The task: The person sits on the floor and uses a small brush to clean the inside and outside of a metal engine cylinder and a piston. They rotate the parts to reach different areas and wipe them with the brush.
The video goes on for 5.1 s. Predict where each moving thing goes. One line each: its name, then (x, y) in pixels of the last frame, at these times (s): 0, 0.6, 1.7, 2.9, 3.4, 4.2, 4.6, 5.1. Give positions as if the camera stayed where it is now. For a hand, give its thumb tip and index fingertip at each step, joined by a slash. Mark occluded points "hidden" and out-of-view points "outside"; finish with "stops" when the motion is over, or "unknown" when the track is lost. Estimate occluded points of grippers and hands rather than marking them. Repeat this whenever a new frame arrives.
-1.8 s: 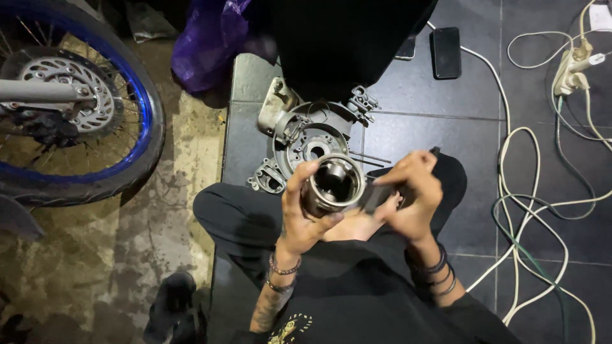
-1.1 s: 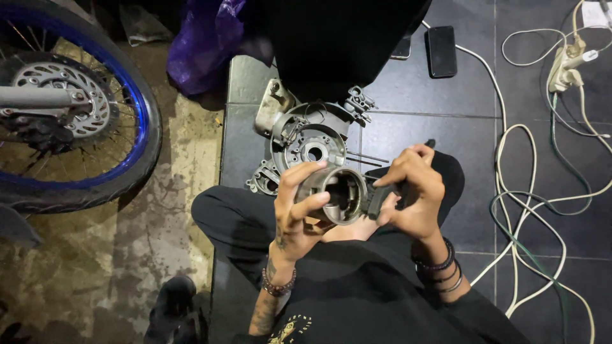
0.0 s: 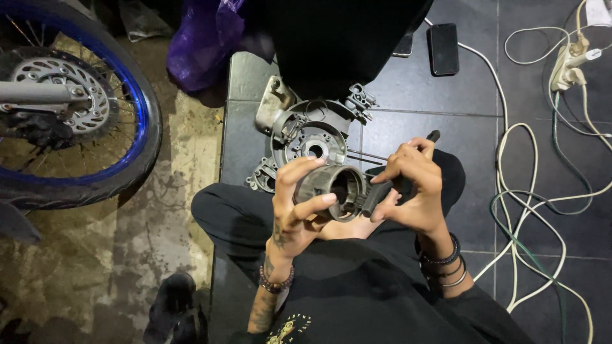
small black brush: (388, 187) (399, 174) (392, 180) (393, 172) (395, 167) (396, 171) (392, 179) (389, 180)
left hand: (337, 211)/(336, 194) (352, 231)/(340, 207) (347, 212)/(349, 202) (344, 212)/(353, 205) (336, 207)/(340, 202) (347, 220)/(343, 204) (343, 212)/(342, 202) (341, 207)/(346, 200)
right hand: (364, 223)/(374, 182) (391, 201)/(392, 165) (378, 205)/(384, 171) (366, 198)/(378, 164) (368, 195)/(384, 157) (375, 200)/(391, 161) (365, 200)/(385, 166) (362, 204)/(378, 173)

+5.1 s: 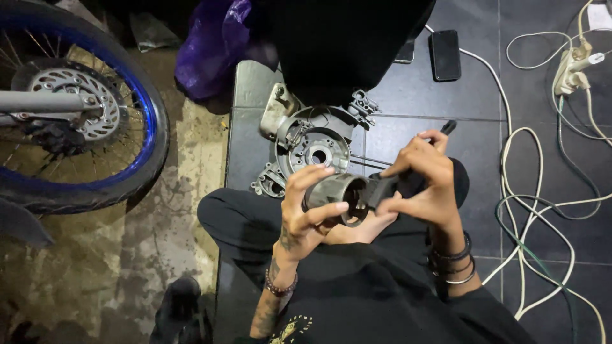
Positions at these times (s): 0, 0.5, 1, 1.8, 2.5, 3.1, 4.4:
silver metal piston: (337, 198) (344, 190) (329, 189) (320, 181) (341, 190) (317, 191) (335, 195)
small black brush: (393, 184) (378, 192) (396, 171) (378, 189) (387, 201) (400, 193) (390, 174)
left hand: (345, 211)/(350, 204) (347, 195)/(343, 174) (329, 188)/(328, 180) (322, 187)/(336, 178) (341, 192)/(355, 185) (305, 195)/(322, 185) (348, 223)/(326, 173)
right hand: (366, 207)/(383, 177) (350, 227)/(364, 189) (366, 191)/(385, 165) (369, 188)/(366, 186) (361, 195)/(368, 199) (397, 196)/(394, 186) (393, 175)/(395, 170)

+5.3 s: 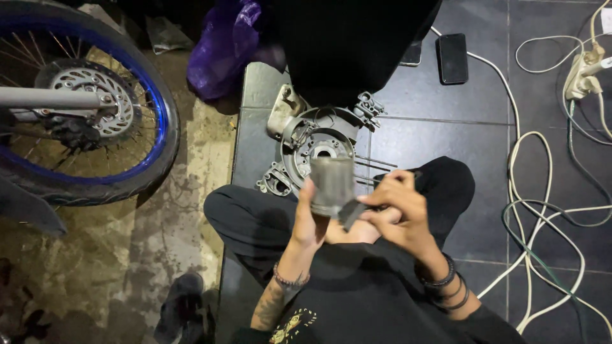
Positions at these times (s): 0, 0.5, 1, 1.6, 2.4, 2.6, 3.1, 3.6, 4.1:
silver metal piston: (333, 186) (334, 188) (339, 193) (321, 185) (321, 182) (314, 183) (320, 184) (324, 178) (331, 185)
small black brush: (360, 207) (373, 186) (380, 186) (362, 199) (364, 190) (366, 187) (364, 183) (356, 210) (387, 178)
left hand: (306, 179)/(331, 165) (331, 191)/(315, 157) (343, 204)/(333, 156) (319, 190)/(321, 159) (313, 197)/(322, 149) (311, 204)/(311, 152) (323, 213)/(311, 156) (320, 196)/(322, 153) (331, 194)/(334, 157)
right hand: (357, 213)/(361, 201) (371, 189)/(374, 181) (377, 189)/(379, 180) (361, 199)/(361, 194) (364, 197)/(362, 188) (368, 197)/(366, 185) (365, 193)/(368, 185) (361, 213)/(362, 209) (372, 187)/(385, 169)

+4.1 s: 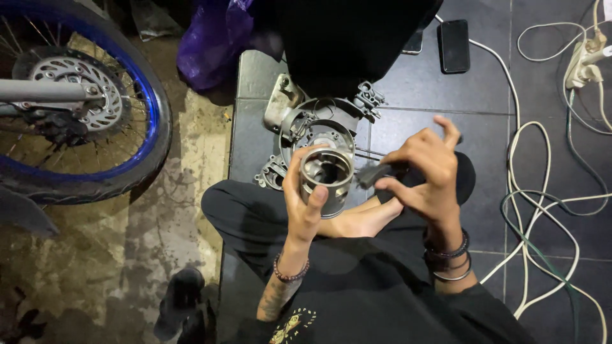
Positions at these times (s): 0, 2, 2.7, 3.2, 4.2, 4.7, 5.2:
silver metal piston: (326, 181) (398, 192) (340, 183) (344, 185) (347, 177) (435, 106) (350, 130)
small black brush: (384, 172) (422, 163) (390, 183) (401, 180) (399, 171) (447, 37) (400, 130)
left hand: (326, 191)/(328, 150) outside (320, 177)/(344, 161) (341, 194)/(349, 158) (336, 187)/(349, 147) (470, 164)/(465, 65) (344, 97)/(361, 115)
right hand: (368, 182)/(382, 162) (401, 203)/(387, 163) (387, 176)/(393, 159) (391, 190)/(401, 172) (400, 183)/(406, 181) (428, 162)/(434, 146) (380, 142)/(396, 128)

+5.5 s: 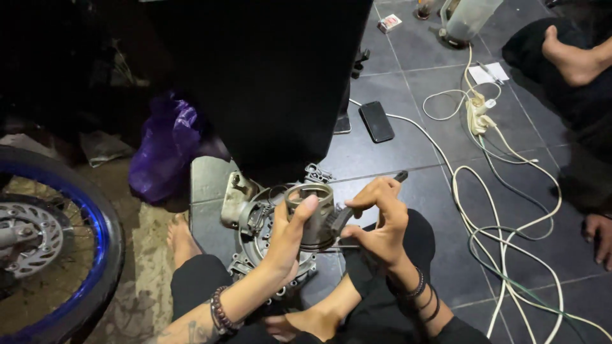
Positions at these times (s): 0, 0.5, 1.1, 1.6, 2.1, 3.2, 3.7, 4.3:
silver metal piston: (312, 216) (303, 211) (299, 211) (298, 216) (302, 216) (305, 217) (305, 206) (313, 210)
small black brush: (352, 210) (345, 228) (342, 227) (339, 234) (341, 233) (347, 220) (345, 219) (351, 229)
left hand: (311, 203)/(315, 192) (313, 205)/(313, 191) (308, 202)/(308, 194) (311, 214)/(312, 197) (325, 226)/(319, 197) (324, 227)/(318, 195) (327, 221)/(313, 186) (338, 230)/(317, 188)
right hand: (336, 232)/(347, 208) (331, 258)/(343, 224) (327, 251)/(341, 221) (330, 261)/(338, 229) (345, 253)/(337, 224) (351, 224)/(350, 224) (343, 222)/(350, 224) (344, 232)/(354, 228)

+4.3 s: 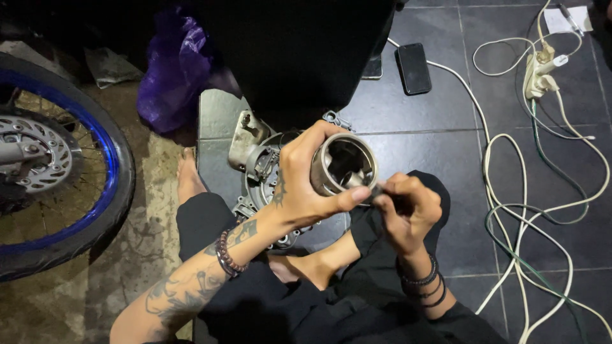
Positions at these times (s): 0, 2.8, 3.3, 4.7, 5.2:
silver metal piston: (343, 167) (333, 156) (322, 151) (327, 152) (331, 154)
small black brush: (381, 193) hidden (364, 171) (354, 198) (365, 182)
left hand: (370, 193)/(351, 142) (353, 174)/(346, 132) (330, 156)/(338, 123) (338, 141)/(342, 135) (343, 142)/(340, 143)

